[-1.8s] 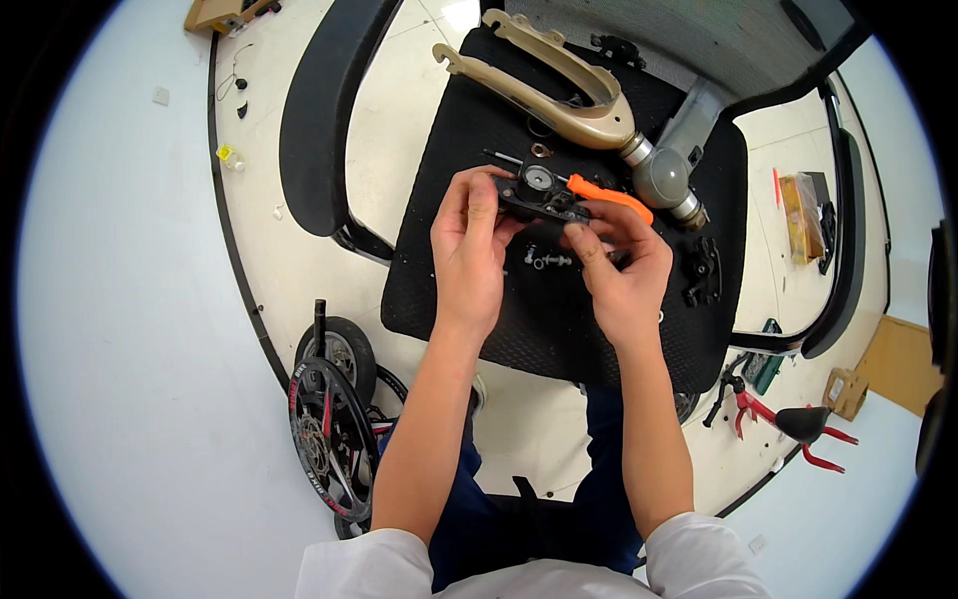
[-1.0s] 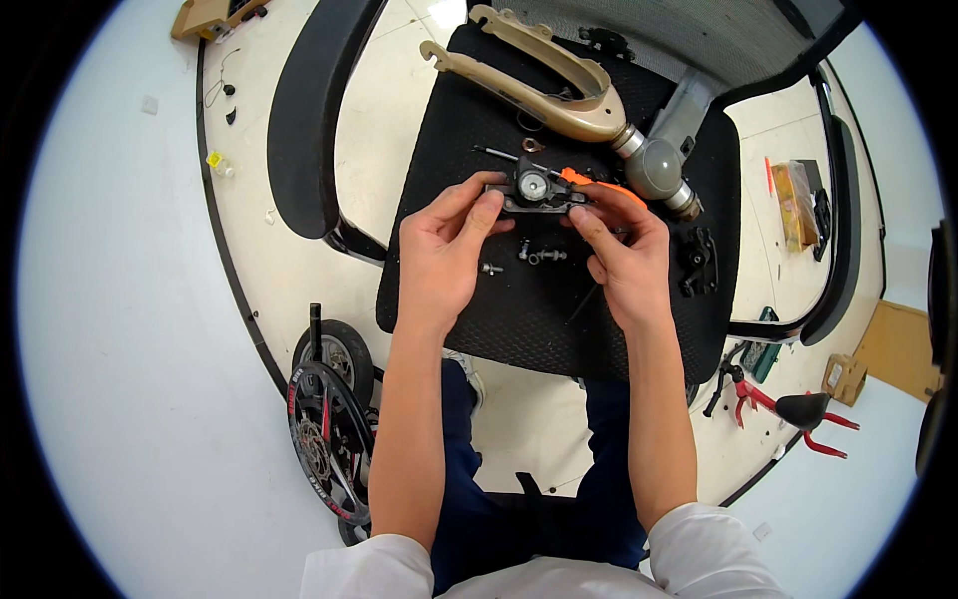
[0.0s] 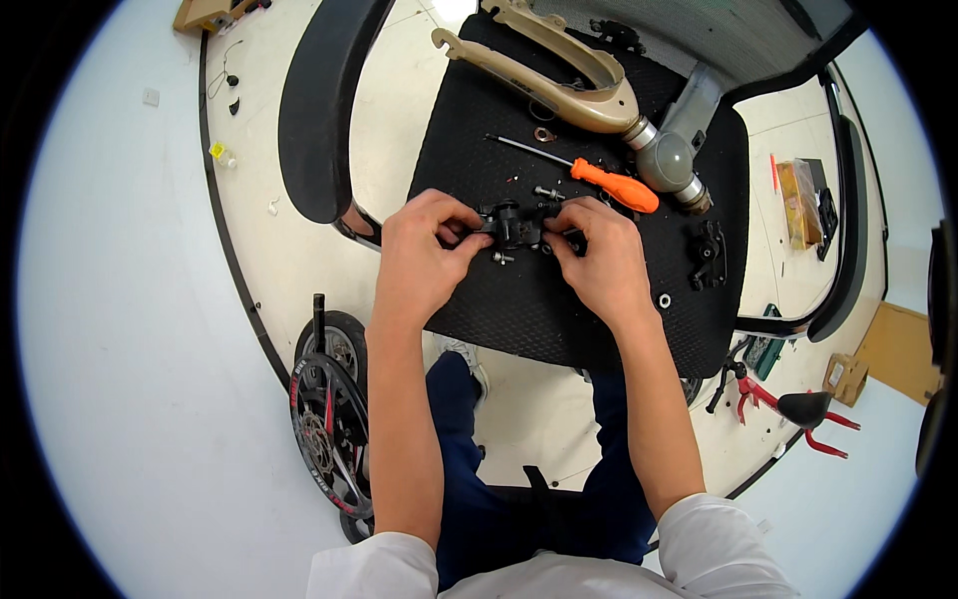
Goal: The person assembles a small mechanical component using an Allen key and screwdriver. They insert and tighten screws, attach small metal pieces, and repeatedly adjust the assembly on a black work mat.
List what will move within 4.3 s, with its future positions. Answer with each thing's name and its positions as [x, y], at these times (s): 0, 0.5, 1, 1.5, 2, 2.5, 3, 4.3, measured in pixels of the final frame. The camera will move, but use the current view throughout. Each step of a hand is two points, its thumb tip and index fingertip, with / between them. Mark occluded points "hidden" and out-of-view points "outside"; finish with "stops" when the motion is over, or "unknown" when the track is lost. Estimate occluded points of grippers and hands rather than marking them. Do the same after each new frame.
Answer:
black brake caliper: [516, 226] [516, 220] [521, 211] [510, 216] [520, 198] [492, 215] [514, 204] [546, 218]
black Allen key: [585, 226] [579, 226] [591, 223] [584, 230] [601, 210] [574, 193] [554, 208] [646, 204]
left hand: [480, 240]/[472, 224] [482, 232]/[470, 212] [489, 214]/[473, 181] [486, 207]/[470, 175] [510, 193]/[504, 165] [481, 191]/[496, 180] [523, 202]/[520, 178] [539, 190]/[553, 187]
right hand: [558, 237]/[558, 226] [559, 232]/[562, 214] [570, 232]/[566, 207] [551, 242]/[555, 225] [567, 225]/[566, 204] [589, 189]/[577, 215] [570, 207]/[563, 233] [670, 203]/[661, 199]

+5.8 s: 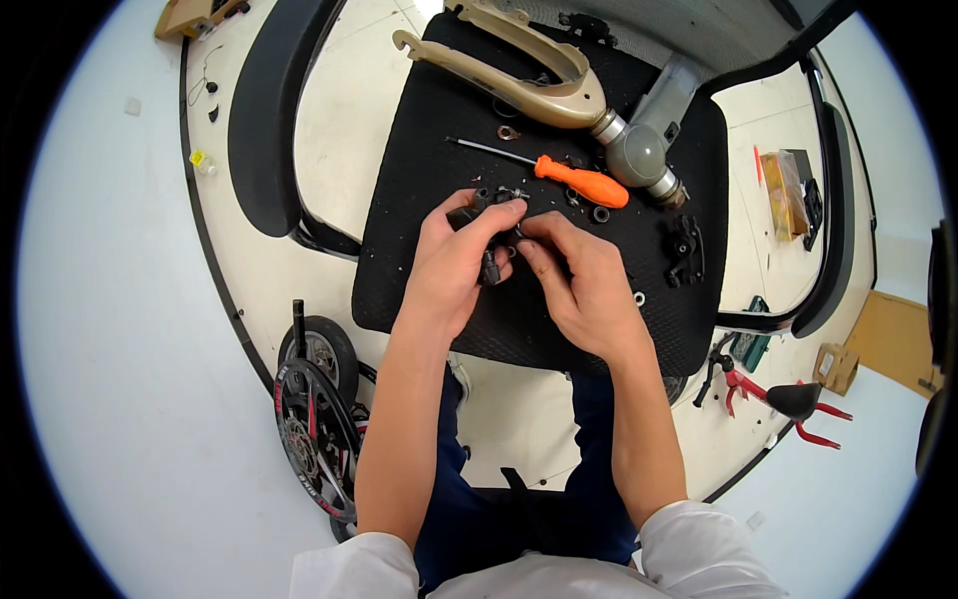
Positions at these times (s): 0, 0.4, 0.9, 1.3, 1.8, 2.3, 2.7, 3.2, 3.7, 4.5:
black brake caliper: [488, 240] [483, 235] [491, 240] [490, 229] [479, 267] [505, 280] [487, 259] [463, 237] [488, 248] [479, 235]
black Allen key: [522, 235] [530, 226] [525, 240] [521, 252] [515, 267] [567, 277] [561, 215] [546, 305] [544, 279] [541, 238]
left hand: [518, 203]/[507, 206] [488, 191]/[496, 207] [498, 196]/[506, 217] [482, 184]/[486, 202] [498, 219]/[500, 241] [533, 244]/[526, 242] [513, 218]/[514, 229] [479, 192]/[477, 209] [510, 204]/[505, 222] [492, 193]/[494, 213]
right hand: [532, 245]/[530, 233] [545, 228]/[539, 230] [526, 228]/[529, 220] [515, 218]/[506, 226] [513, 267]/[517, 260] [545, 297]/[569, 274] [526, 256]/[603, 180] [525, 297]/[492, 278] [550, 290]/[509, 252] [541, 255]/[531, 230]

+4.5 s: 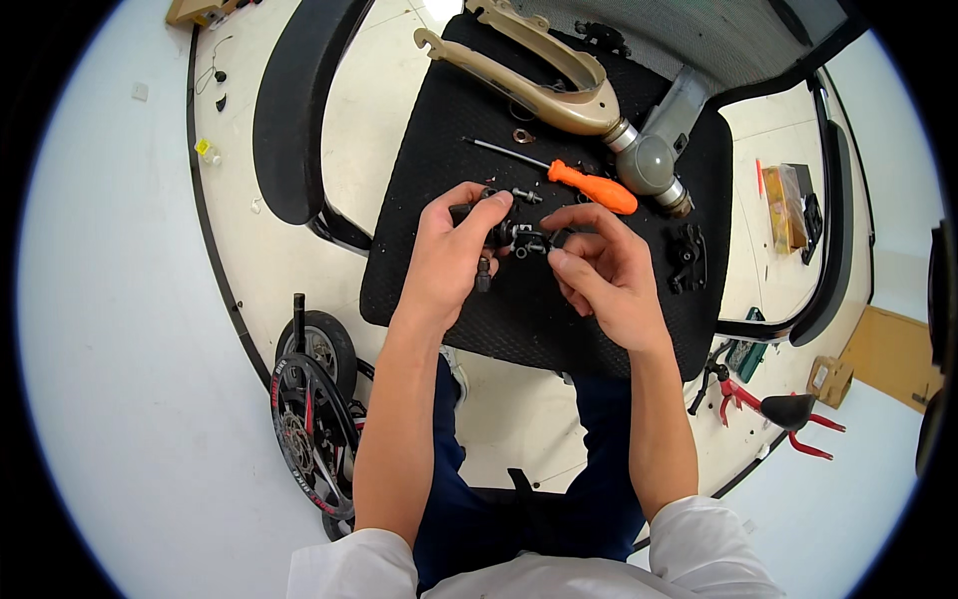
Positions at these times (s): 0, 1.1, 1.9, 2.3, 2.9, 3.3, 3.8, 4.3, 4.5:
black brake caliper: [493, 235] [505, 238] [490, 224] [514, 241] [506, 235] [497, 230] [501, 229] [507, 233] [514, 241]
black Allen key: [554, 240] [563, 200] [558, 222] [594, 194] [564, 180] [557, 220] [562, 224] [559, 230] [566, 223]
left hand: [507, 194]/[508, 213] [518, 194]/[518, 212] [498, 179]/[498, 196] [533, 205]/[531, 219] [522, 194]/[523, 211] [506, 187]/[512, 205] [510, 186]/[513, 202] [518, 191]/[521, 206] [532, 198]/[530, 211]
right hand: [554, 256]/[544, 232] [576, 247]/[546, 202] [586, 217]/[537, 233] [577, 234]/[554, 223] [568, 264]/[547, 200] [579, 260]/[537, 214] [595, 250]/[544, 213] [609, 246]/[552, 213] [637, 241]/[557, 203]

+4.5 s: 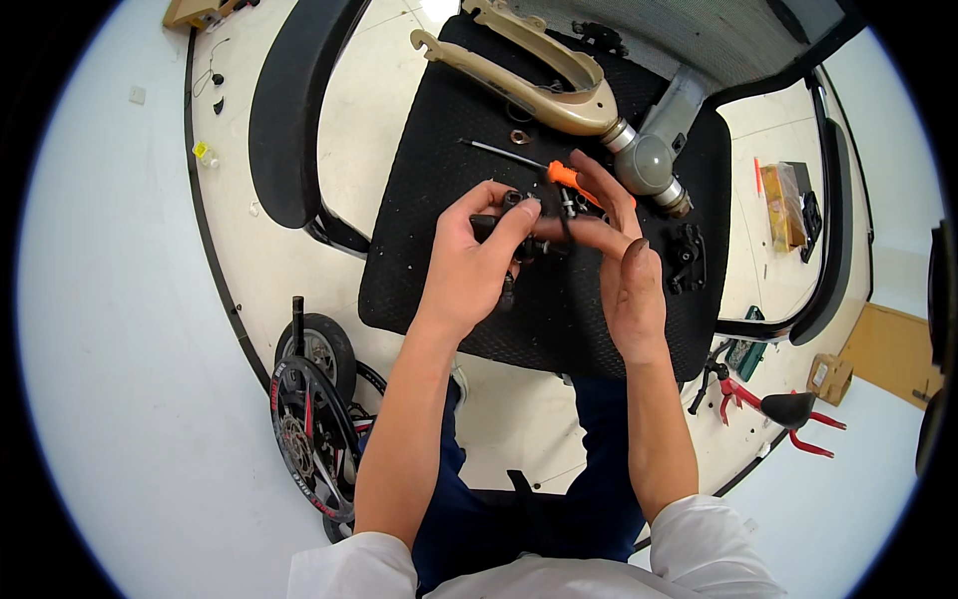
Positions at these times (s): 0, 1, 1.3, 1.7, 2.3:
black brake caliper: [512, 243] [515, 238] [512, 240] [474, 235] [471, 219]
black Allen key: [564, 225] hidden hidden [503, 248] [503, 248]
small black caliper piece: hidden hidden hidden [542, 228] [548, 249]
left hand: [530, 199]/[528, 212] [520, 194]/[518, 210] [529, 197]/[518, 211] [476, 185]/[482, 195] [489, 228]/[467, 206]
right hand: [637, 242]/[556, 204] [541, 244]/[539, 238] [532, 244]/[532, 233] [552, 253]/[560, 225] [537, 262]/[544, 236]

